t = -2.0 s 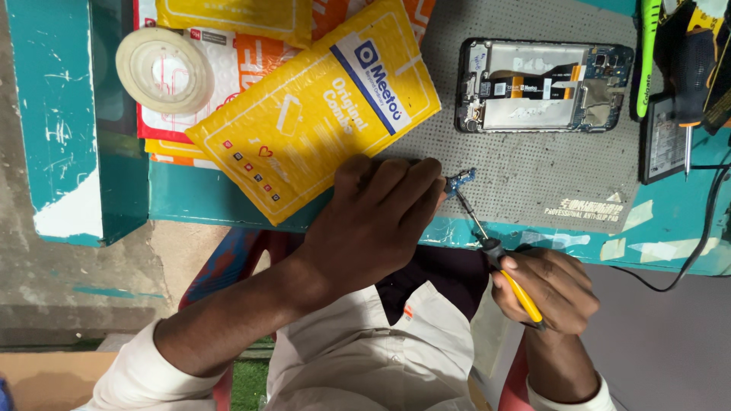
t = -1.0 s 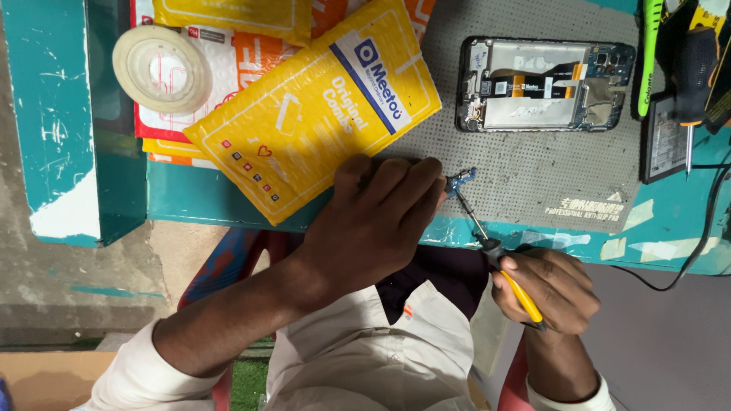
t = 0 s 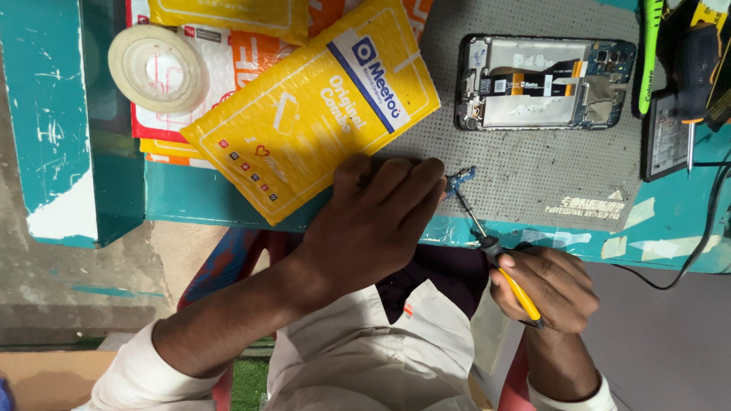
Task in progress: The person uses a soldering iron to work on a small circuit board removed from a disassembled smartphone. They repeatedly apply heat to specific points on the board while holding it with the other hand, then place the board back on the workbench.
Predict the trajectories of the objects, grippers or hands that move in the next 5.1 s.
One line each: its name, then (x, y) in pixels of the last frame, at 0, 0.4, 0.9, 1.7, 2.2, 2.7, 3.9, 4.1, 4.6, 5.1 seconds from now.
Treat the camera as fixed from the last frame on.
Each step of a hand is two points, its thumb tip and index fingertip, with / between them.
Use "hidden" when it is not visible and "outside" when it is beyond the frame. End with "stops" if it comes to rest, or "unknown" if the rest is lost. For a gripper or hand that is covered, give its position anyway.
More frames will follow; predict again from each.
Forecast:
yellow and black soldering iron: (496, 256) (495, 256) (497, 256) (497, 256) (497, 255) (497, 254) (497, 254) (497, 255) (547, 253) (607, 249)
right hand: (495, 268)/(505, 256) (496, 267)/(505, 256) (498, 268)/(507, 257) (498, 269)/(508, 257) (498, 270)/(508, 257) (497, 269)/(507, 257) (498, 270)/(508, 257) (496, 270)/(508, 256) (561, 281)/(558, 254) (647, 267)/(617, 249)

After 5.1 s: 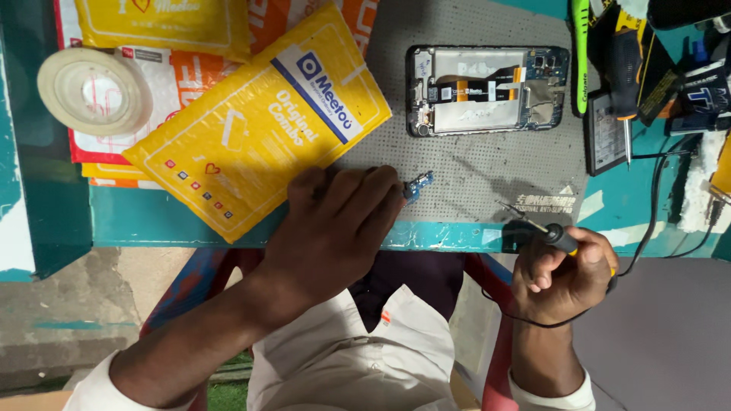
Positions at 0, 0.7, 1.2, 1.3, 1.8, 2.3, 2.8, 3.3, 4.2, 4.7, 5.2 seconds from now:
yellow and black soldering iron: (562, 240) (484, 251) (472, 262) (470, 262) (464, 266) stops
left hand: (381, 219)/(392, 191) (379, 219)/(389, 192) (387, 216)/(386, 198) (388, 215)/(385, 197) (383, 220)/(384, 201) stops
right hand: (598, 254)/(570, 239) (482, 266)/(492, 256) (472, 274)/(480, 266) (471, 273)/(483, 263) (466, 277)/(476, 265) stops

